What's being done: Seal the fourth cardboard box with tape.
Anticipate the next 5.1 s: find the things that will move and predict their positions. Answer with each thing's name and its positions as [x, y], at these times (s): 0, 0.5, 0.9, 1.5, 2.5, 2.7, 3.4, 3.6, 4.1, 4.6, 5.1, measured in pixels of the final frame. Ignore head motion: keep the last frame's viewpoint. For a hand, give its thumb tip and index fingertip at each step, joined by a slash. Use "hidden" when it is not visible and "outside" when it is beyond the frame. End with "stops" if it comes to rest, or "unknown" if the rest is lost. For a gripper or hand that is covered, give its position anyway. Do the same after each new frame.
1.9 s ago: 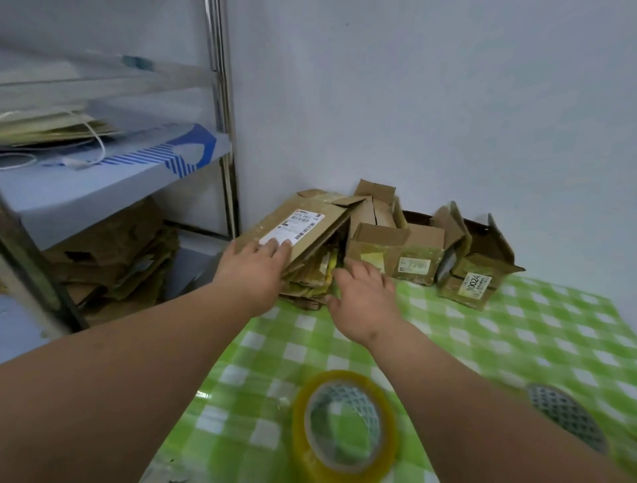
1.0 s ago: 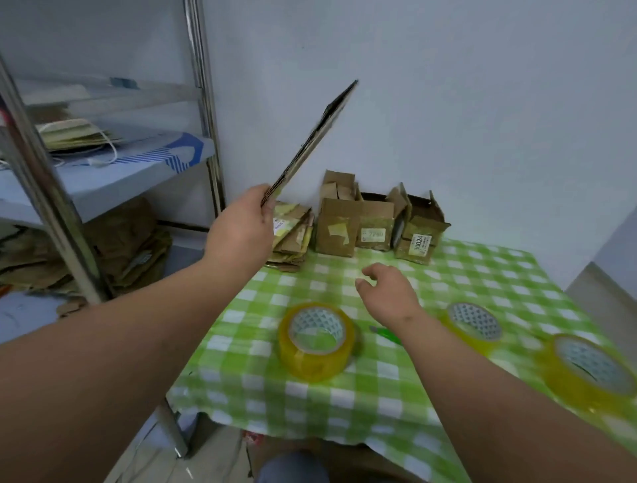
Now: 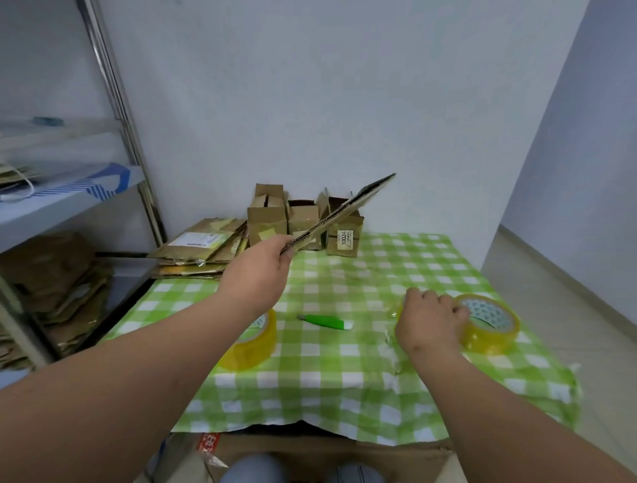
brown dezone cardboard box: [336, 215] [314, 217] [330, 253] [348, 281] [354, 302] [354, 302] [343, 305] [319, 302] [324, 308] stops
green utility knife: [325, 322] [334, 310] [357, 305] hidden hidden hidden hidden hidden hidden hidden hidden
left hand: [289, 243]/[293, 236] [273, 249]/[279, 238] [277, 241]/[267, 246] [283, 226]/[302, 238] [304, 263]/[311, 262] [301, 277]/[302, 269] [295, 286]/[297, 259] [273, 290]/[264, 253] [279, 296]/[283, 259] [278, 289]/[291, 274] [310, 305]/[303, 276]
right hand: [419, 313]/[410, 300] [355, 312]/[349, 311] [394, 259]/[420, 246] [411, 274]/[424, 257] [409, 279]/[403, 284] [404, 287]/[414, 273] [391, 290]/[408, 264] [366, 287]/[383, 259] [370, 292]/[386, 255] [369, 291]/[369, 294] [358, 294]/[354, 288]

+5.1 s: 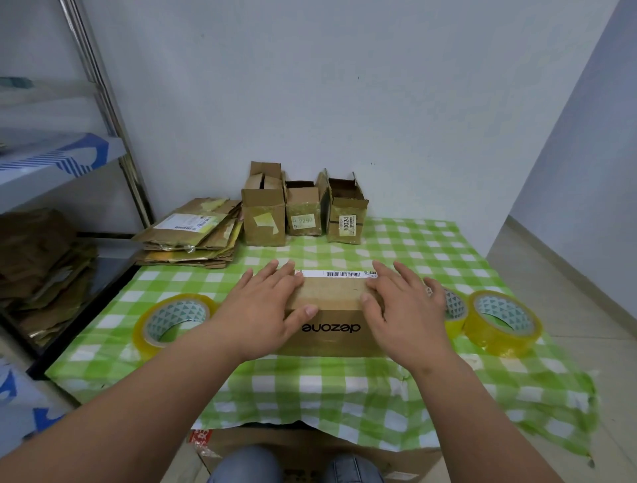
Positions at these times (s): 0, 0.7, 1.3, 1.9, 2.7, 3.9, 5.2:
brown dezone cardboard box: [331, 312] [322, 314] [311, 320] [319, 318] [332, 315] stops
large yellow tape roll: [175, 327] [175, 327] [184, 352] [190, 275] [316, 240] [326, 254] [351, 254]
left hand: [313, 304]/[304, 269] [307, 304]/[303, 266] [224, 288]/[223, 265] [202, 269]/[187, 256] [302, 282]/[306, 243] [275, 238]/[278, 244] [240, 263]/[245, 264]
right hand: [366, 292]/[361, 284] [337, 295]/[342, 272] [334, 291]/[323, 272] [336, 294]/[318, 280] [345, 253]/[340, 252] [372, 273]/[356, 218] [361, 230]/[363, 222]

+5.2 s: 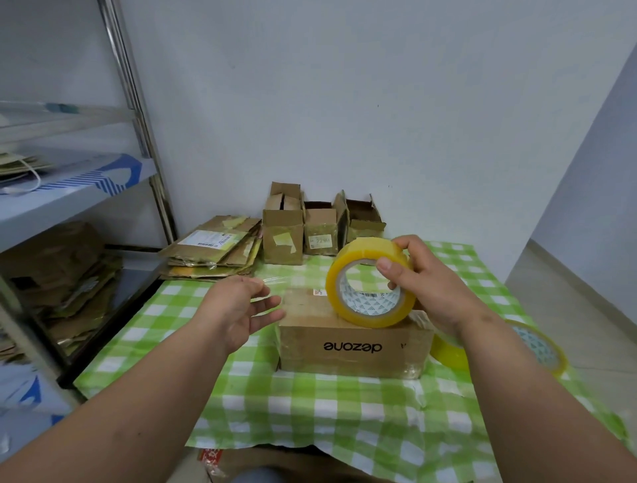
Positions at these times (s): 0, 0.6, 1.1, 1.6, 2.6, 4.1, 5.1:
brown dezone cardboard box: [352, 337] [352, 337] [352, 337] [353, 341] [361, 340] [293, 321] [313, 321]
large yellow tape roll: [371, 283] [367, 285] [366, 285] [366, 285] [359, 284] [389, 294] [404, 319]
left hand: [261, 283]/[265, 285] [264, 312]/[268, 315] [279, 316]/[275, 313] [298, 304]/[295, 310] [351, 349]/[321, 276] [269, 326]/[278, 275] [310, 337]/[306, 277]
right hand: [381, 259]/[383, 250] [382, 281]/[383, 274] [381, 293]/[381, 276] [380, 292]/[380, 274] [374, 301]/[374, 273] [383, 270]/[380, 254] [429, 293]/[418, 301]

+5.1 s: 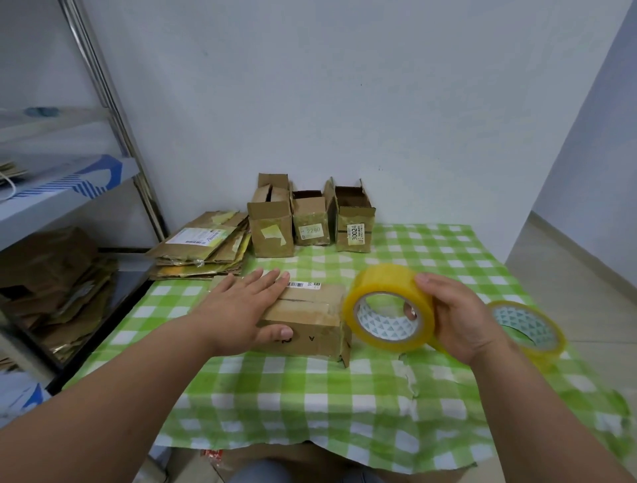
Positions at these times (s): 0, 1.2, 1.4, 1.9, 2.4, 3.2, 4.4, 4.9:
brown dezone cardboard box: [286, 317] [263, 323] [265, 320] [296, 293] [294, 281] [283, 276] [277, 268] [276, 270]
large yellow tape roll: [389, 308] [365, 336] [364, 343] [354, 350] [324, 350] [298, 358] stops
left hand: [290, 332]/[290, 270] [296, 347]/[315, 288] [294, 352]/[321, 286] [275, 309]/[334, 281] [295, 305]/[307, 277] [269, 299]/[287, 275] [282, 308]/[275, 276] [274, 312]/[271, 277]
right hand: [414, 279]/[403, 288] [363, 294]/[366, 314] [365, 301]/[363, 320] [359, 316]/[362, 330] [334, 340]/[331, 341] [302, 338]/[306, 361] [323, 313]/[341, 304] [351, 311]/[356, 309]

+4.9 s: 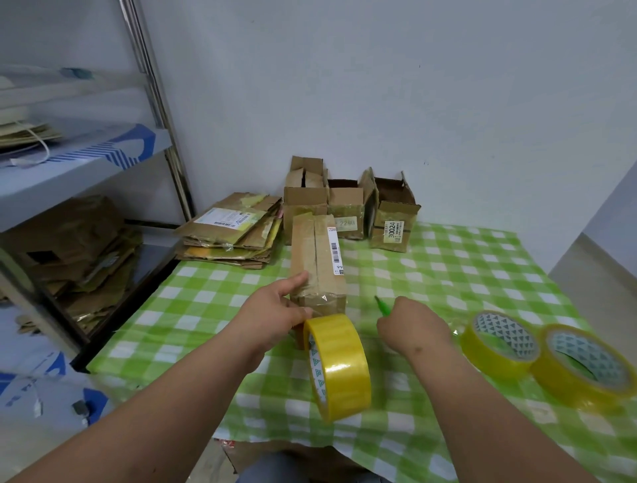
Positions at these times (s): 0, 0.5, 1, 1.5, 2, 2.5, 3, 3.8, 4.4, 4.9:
green utility knife: [385, 309] [381, 290] [348, 306] [337, 302] [328, 305] [335, 308] [374, 333] hidden hidden [389, 333]
left hand: [309, 311]/[307, 272] [309, 312]/[309, 272] [309, 315]/[307, 272] [309, 316]/[309, 273] [311, 318]/[309, 275] [313, 319]/[309, 277] [311, 325]/[312, 276] [307, 323]/[313, 279] [305, 324]/[299, 266] [304, 314]/[296, 273]
right hand: [389, 317]/[393, 315] [398, 294]/[387, 297] [343, 299]/[335, 303] [342, 293]/[338, 306] [335, 292]/[335, 306] [343, 298]/[345, 312] [381, 332]/[373, 324] [318, 306]/[333, 268] [356, 306]/[363, 280] [355, 364]/[358, 378]

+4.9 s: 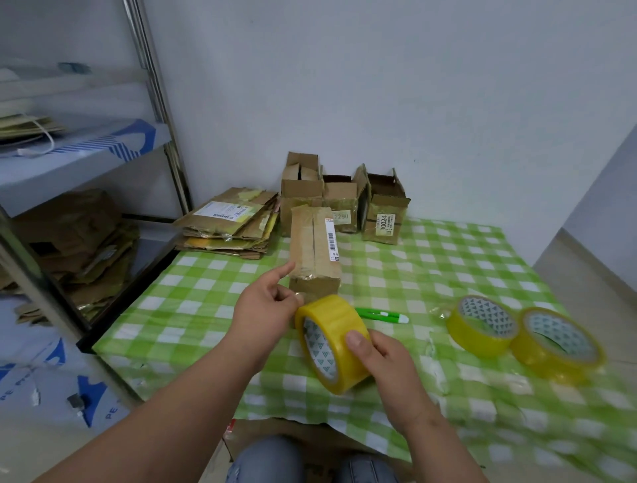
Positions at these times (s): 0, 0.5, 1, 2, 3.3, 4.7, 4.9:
large yellow tape roll: [333, 343] [325, 354] [354, 340] [392, 278] [373, 280] [398, 271] [398, 271]
left hand: [301, 295]/[293, 258] [296, 308]/[295, 295] [286, 269]/[286, 264] [278, 258]/[265, 249] [283, 288]/[278, 287] [295, 288]/[304, 265] [287, 286]/[304, 264]
right hand: [348, 332]/[351, 353] [330, 366]/[348, 377] [353, 336]/[376, 351] [386, 246]/[388, 256] [360, 248]/[366, 259] [335, 292]/[339, 285] [337, 286]/[340, 288]

